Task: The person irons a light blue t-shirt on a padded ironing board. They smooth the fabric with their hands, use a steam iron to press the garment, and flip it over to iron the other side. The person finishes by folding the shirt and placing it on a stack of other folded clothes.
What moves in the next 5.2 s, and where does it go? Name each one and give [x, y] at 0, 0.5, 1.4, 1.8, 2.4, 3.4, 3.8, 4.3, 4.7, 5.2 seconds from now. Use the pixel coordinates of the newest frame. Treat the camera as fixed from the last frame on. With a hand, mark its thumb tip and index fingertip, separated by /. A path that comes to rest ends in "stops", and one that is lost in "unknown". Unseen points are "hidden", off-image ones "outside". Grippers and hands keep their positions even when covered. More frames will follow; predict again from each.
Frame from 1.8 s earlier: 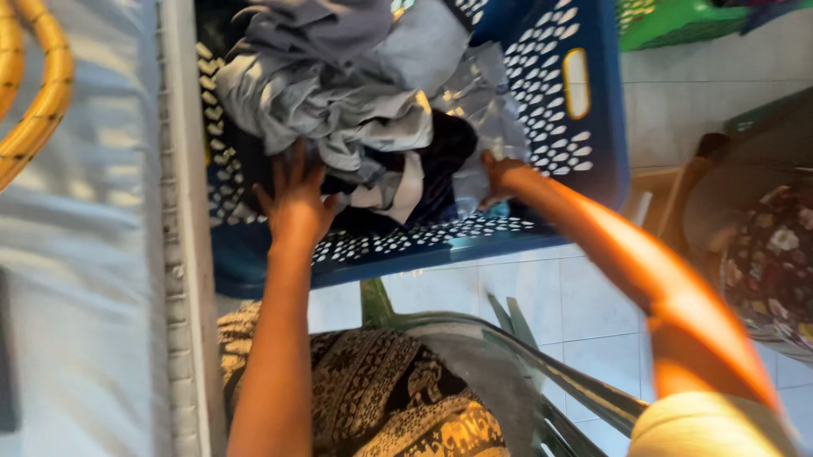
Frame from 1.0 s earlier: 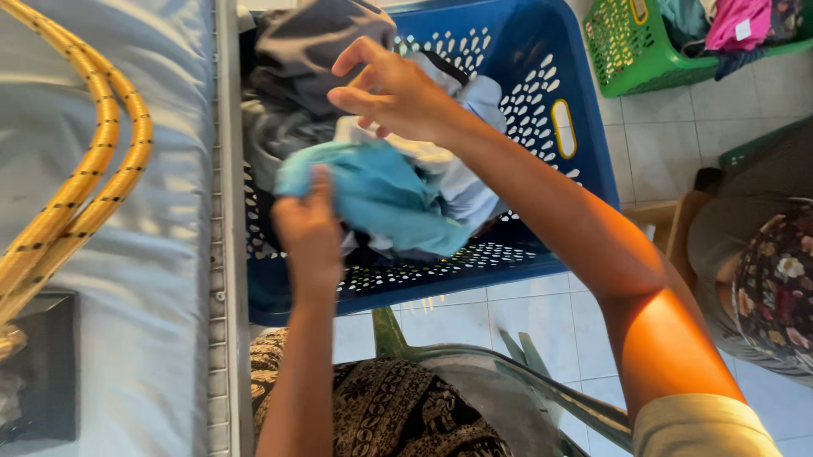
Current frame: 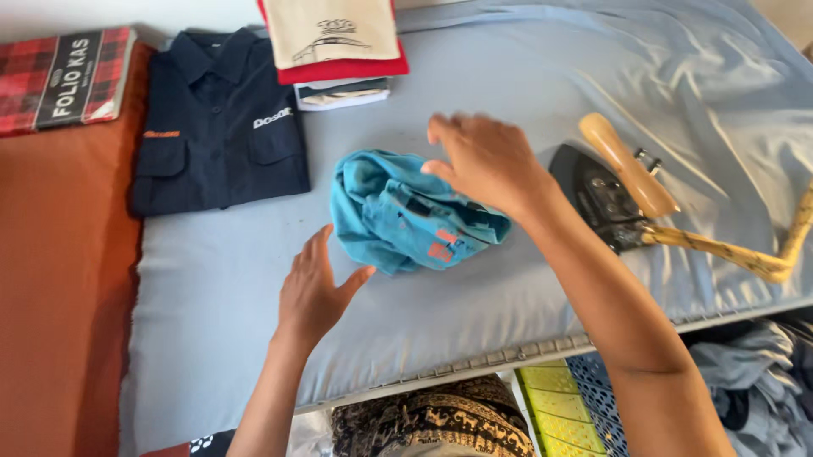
light blue t-shirt: [413, 213] [396, 177] [382, 231] [373, 241] [392, 245] [427, 199] [377, 234] [388, 210] [383, 209] [387, 229]
left hand: [372, 269]/[327, 226] [283, 170]/[277, 174] [290, 286]/[261, 294] [246, 185]/[236, 162] [293, 207]/[277, 184] [213, 191]/[188, 157] [128, 201]/[108, 196] [269, 80]/[200, 45] [323, 309]/[292, 317] [295, 338]/[285, 341]
right hand: [427, 173]/[440, 141] [459, 105]/[480, 118] [491, 240]/[498, 226] [422, 151]/[418, 140] [452, 135]/[466, 122] [645, 35]/[652, 25] [650, 113]/[678, 98] [528, 40]/[529, 10] [510, 265]/[505, 245] [547, 276]/[531, 272]

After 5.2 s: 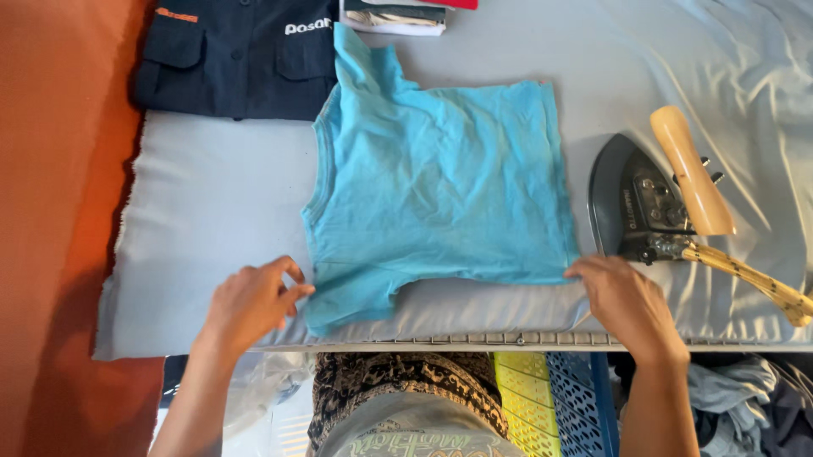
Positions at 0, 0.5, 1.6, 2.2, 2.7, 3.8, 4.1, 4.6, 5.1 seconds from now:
light blue t-shirt: [434, 188] [433, 202] [443, 191] [450, 183] [433, 207] [425, 183] [464, 200] [459, 199] [446, 201]
black steam iron with wooden handle: [654, 197] [654, 197] [654, 197] [654, 197] [654, 197] [645, 213] [677, 196] [571, 170] [552, 166]
left hand: [309, 277]/[297, 278] [383, 152]/[369, 99] [400, 41]/[397, 31] [385, 230]/[380, 209] [318, 357]/[317, 338] [549, 247]/[550, 186] [498, 173]/[486, 118] [453, 157]/[442, 101] [379, 123]/[373, 87]
right hand: [585, 280]/[569, 272] [478, 134]/[492, 95] [488, 147]/[496, 111] [498, 306]/[489, 244] [380, 346]/[380, 334] [656, 200]/[699, 188] [683, 179]/[715, 170] [592, 138]/[609, 124] [565, 152]/[568, 119]

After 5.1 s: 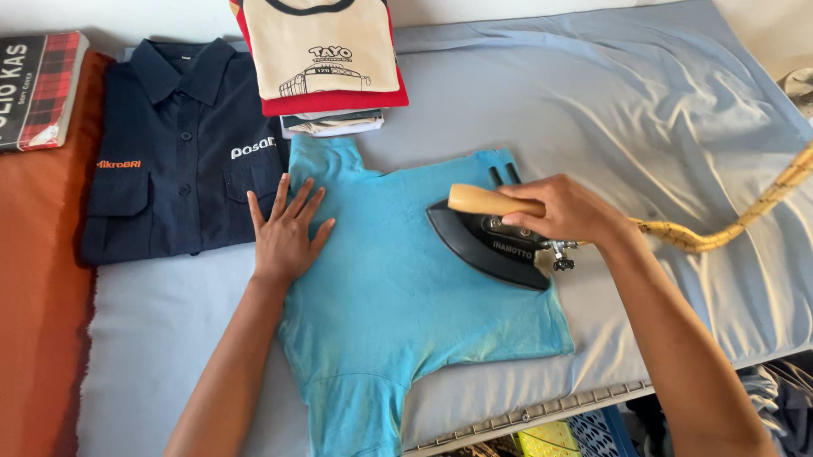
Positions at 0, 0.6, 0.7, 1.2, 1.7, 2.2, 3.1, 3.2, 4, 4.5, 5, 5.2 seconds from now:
light blue t-shirt: [413, 279] [403, 278] [407, 281] [398, 288] [405, 279] [402, 277] [404, 274] [403, 268] [397, 275] [398, 262] [409, 268] [407, 266]
black steam iron with wooden handle: [498, 232] [467, 227] [464, 233] [394, 234] [351, 182] [347, 180] [363, 293] [374, 324] [474, 208] [513, 325] [525, 216] [522, 198]
left hand: [332, 222]/[320, 191] [301, 233]/[302, 199] [293, 234]/[295, 200] [292, 234]/[284, 191] [290, 231]/[284, 198] [281, 221]/[276, 210] [274, 220]/[272, 210] [274, 221]/[273, 211] [324, 282]/[305, 241] stops
right hand: [505, 219]/[500, 188] [473, 216]/[463, 186] [467, 223]/[456, 196] [385, 219]/[381, 187] [332, 150]/[346, 137] [322, 148]/[337, 140] [354, 300]/[339, 276] [368, 338]/[346, 313] [465, 182]/[477, 169] [530, 339]/[508, 304] [528, 184]/[551, 186] [520, 165]/[543, 165]

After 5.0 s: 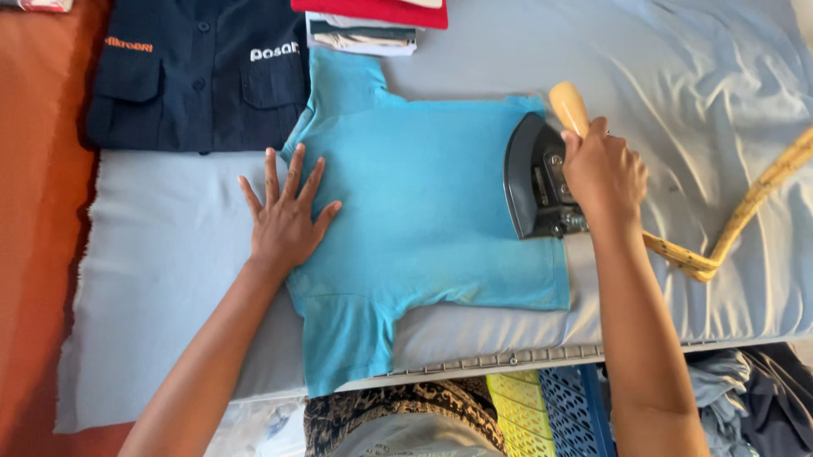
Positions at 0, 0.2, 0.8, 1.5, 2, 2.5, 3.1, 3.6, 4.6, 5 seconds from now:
light blue t-shirt: [426, 206] [424, 203] [418, 205] [414, 217] [406, 201] [407, 224] [405, 204] [407, 209] [422, 238] [430, 209]
black steam iron with wooden handle: [553, 173] [554, 153] [528, 149] [390, 135] [365, 97] [389, 211] [366, 306] [391, 320] [396, 172] [522, 142]
left hand: [340, 204]/[321, 160] [339, 203]/[320, 159] [339, 204]/[318, 160] [339, 198]/[311, 152] [333, 194]/[306, 151] [270, 183]/[252, 177] [271, 219]/[252, 222] [269, 228]/[264, 219] [363, 211]/[310, 128] [364, 207]/[323, 140]
right hand: [568, 134]/[592, 141] [565, 111]/[588, 117] [534, 114]/[558, 117] [379, 97]/[405, 91] [355, 58]/[374, 35] [407, 190]/[391, 163] [390, 287]/[357, 272] [416, 303]/[375, 292] [415, 139]/[405, 109] [557, 108]/[565, 84]

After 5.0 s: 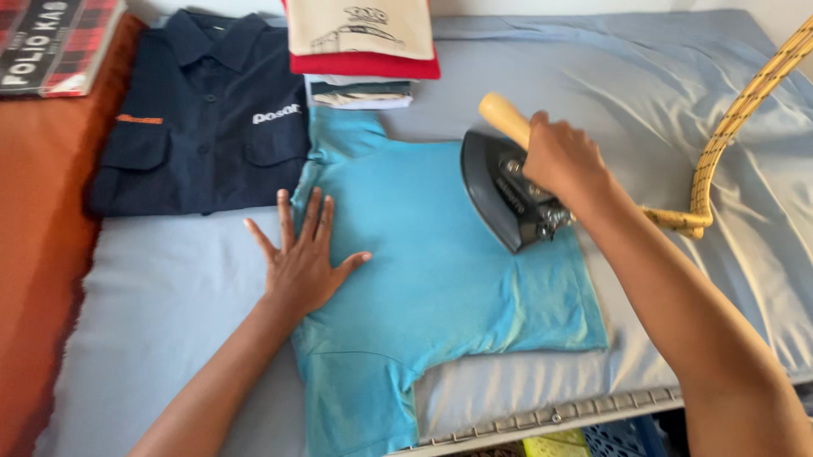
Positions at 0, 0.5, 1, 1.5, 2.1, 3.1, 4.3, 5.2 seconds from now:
light blue t-shirt: [432, 254] [422, 246] [415, 248] [422, 251] [437, 250] [435, 258] [437, 288] [428, 258]
black steam iron with wooden handle: [511, 184] [527, 220] [534, 310] [493, 220] [533, 216] [466, 189] [395, 248] [429, 304]
left hand: [368, 257]/[326, 198] [349, 254]/[323, 196] [350, 251]/[325, 197] [346, 247]/[323, 195] [346, 229]/[333, 188] [332, 222]/[319, 187] [293, 220]/[303, 189] [352, 261]/[343, 212]
right hand: [538, 150]/[541, 129] [553, 213]/[544, 190] [566, 323]/[547, 294] [513, 191]/[528, 179] [560, 191]/[569, 171] [472, 175]/[477, 146] [417, 220]/[399, 193] [463, 282]/[448, 256]

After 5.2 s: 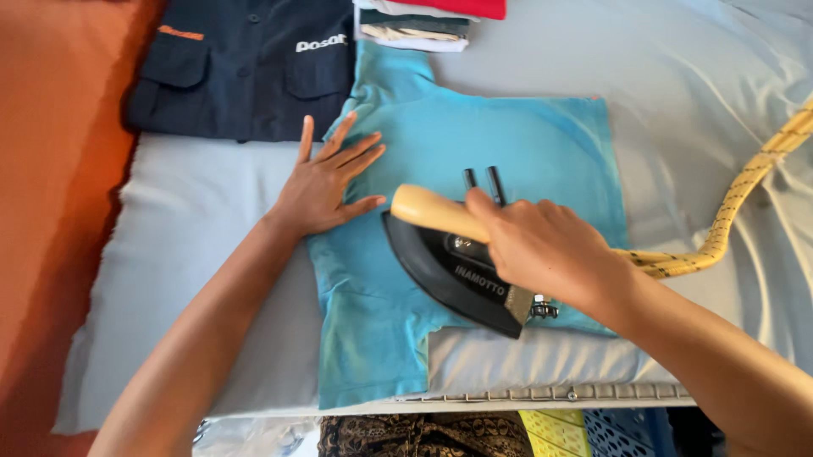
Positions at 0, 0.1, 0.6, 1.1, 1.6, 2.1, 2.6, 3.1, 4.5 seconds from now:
black steam iron with wooden handle: [460, 258] [495, 249] [591, 178] [586, 288] [643, 153] [598, 183] [574, 164] [524, 145] [436, 212]
left hand: [382, 200]/[379, 145] [385, 201]/[381, 148] [442, 175]/[420, 127] [441, 181]/[430, 118] [443, 181]/[427, 119] [441, 185]/[418, 119] [433, 178]/[402, 118] [431, 174]/[399, 109] [342, 135]/[348, 125]
right hand: [501, 240]/[489, 209] [538, 225]/[534, 193] [623, 173]/[631, 133] [635, 288]/[604, 254] [684, 135]/[697, 108] [640, 158]/[643, 127] [610, 150]/[611, 118] [553, 127]/[546, 101] [457, 196]/[444, 172]

